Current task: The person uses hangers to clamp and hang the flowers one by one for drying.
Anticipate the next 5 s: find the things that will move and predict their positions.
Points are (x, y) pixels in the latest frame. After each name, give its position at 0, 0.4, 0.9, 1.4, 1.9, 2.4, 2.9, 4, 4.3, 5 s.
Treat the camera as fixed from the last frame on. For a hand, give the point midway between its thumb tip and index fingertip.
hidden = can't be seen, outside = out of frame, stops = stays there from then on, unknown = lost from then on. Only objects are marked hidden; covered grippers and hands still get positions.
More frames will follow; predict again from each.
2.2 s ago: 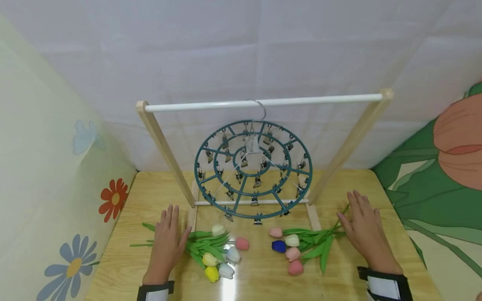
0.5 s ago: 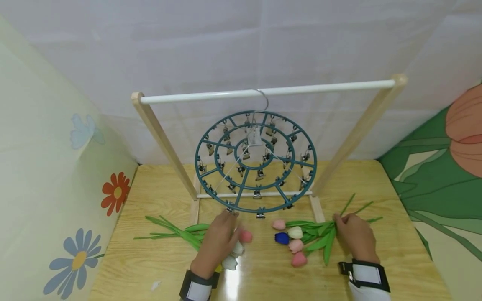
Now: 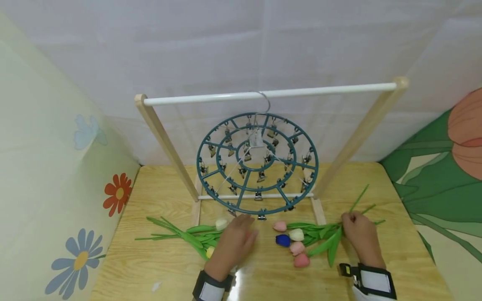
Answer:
deep pink tulip: (336, 231) (336, 224) (327, 221) (307, 220) (289, 223) (259, 224) (236, 218) (236, 213) stops
left hand: (266, 225) (274, 229) (297, 233) (307, 234) (292, 231) (268, 229) (261, 227) (268, 221) (267, 218) (262, 217)
right hand: (357, 219) (351, 209) (340, 212) (315, 216) (300, 222) (279, 223) (265, 217) (266, 217) (264, 217) (259, 216)

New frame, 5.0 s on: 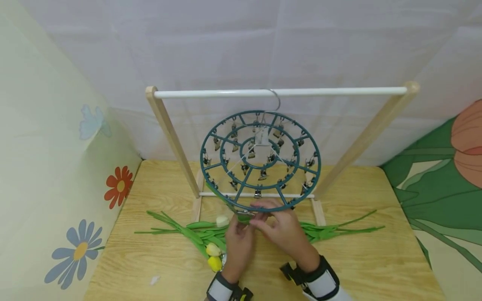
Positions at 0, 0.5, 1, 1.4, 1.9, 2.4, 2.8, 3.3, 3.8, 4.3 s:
deep pink tulip: (235, 210) (228, 208) (220, 209) (214, 202) (219, 200) stops
cream white tulip: (333, 227) (333, 227) (333, 227) (333, 227) (333, 228) (338, 222) (335, 218) (333, 220) (318, 223) (297, 226)
left hand: (263, 216) (252, 214) (244, 209) (235, 209) (250, 232) (281, 238) (302, 233) (310, 229) (300, 227) (286, 226)
right hand: (261, 214) (296, 225) (346, 210) (352, 223) (349, 226) (350, 221) (350, 219) (339, 220) (320, 224) (309, 241)

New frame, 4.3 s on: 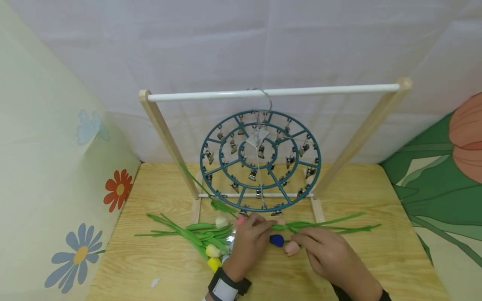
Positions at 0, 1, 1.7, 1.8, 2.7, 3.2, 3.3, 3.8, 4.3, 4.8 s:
cream white tulip: (291, 226) (230, 215) (227, 209) (227, 209) (230, 209) (230, 210) (229, 210) (222, 209) (219, 210) (215, 204)
left hand: (284, 226) (253, 227) (257, 219) (258, 218) (261, 217) (260, 216) (258, 215) (249, 217) (243, 211) (236, 212)
right hand: (305, 241) (254, 214) (254, 211) (255, 211) (254, 212) (253, 211) (254, 213) (293, 232) (344, 226) (343, 228)

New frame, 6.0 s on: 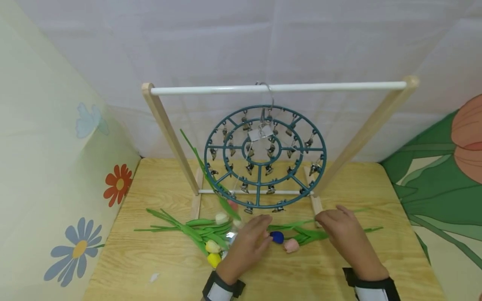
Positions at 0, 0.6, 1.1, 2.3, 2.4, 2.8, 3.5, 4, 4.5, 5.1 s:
light pink tulip: (310, 222) (292, 225) (276, 227) (232, 211) (231, 211) (232, 209) (234, 208) (230, 207) (226, 208) (222, 203)
left hand: (283, 229) (288, 232) (276, 229) (259, 222) (259, 222) (260, 219) (262, 214) (259, 215) (251, 215) (242, 211)
right hand: (329, 222) (317, 222) (312, 236) (255, 207) (255, 207) (260, 205) (258, 207) (257, 209) (297, 218) (342, 222)

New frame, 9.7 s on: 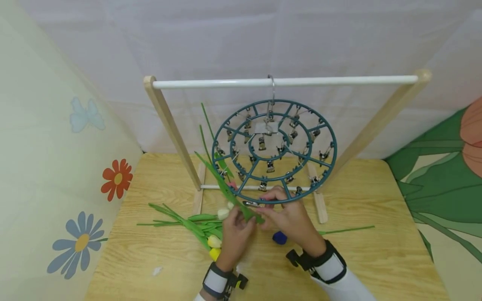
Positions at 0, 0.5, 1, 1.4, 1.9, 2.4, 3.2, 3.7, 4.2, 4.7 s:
light pink tulip: (236, 202) (238, 202) (233, 202) (227, 199) stops
blue tulip: (322, 232) (322, 232) (322, 232) (322, 232) (322, 232) (329, 232) (337, 226) (332, 222) (310, 220) (290, 224)
left hand: (264, 215) (265, 215) (259, 214) (250, 209) (247, 207) (250, 218) (295, 226) (297, 230) (287, 227) (278, 224)
right hand: (268, 207) (268, 207) (271, 218) (313, 220) (344, 224) (341, 231) (333, 221) (328, 219) (320, 237) (308, 217)

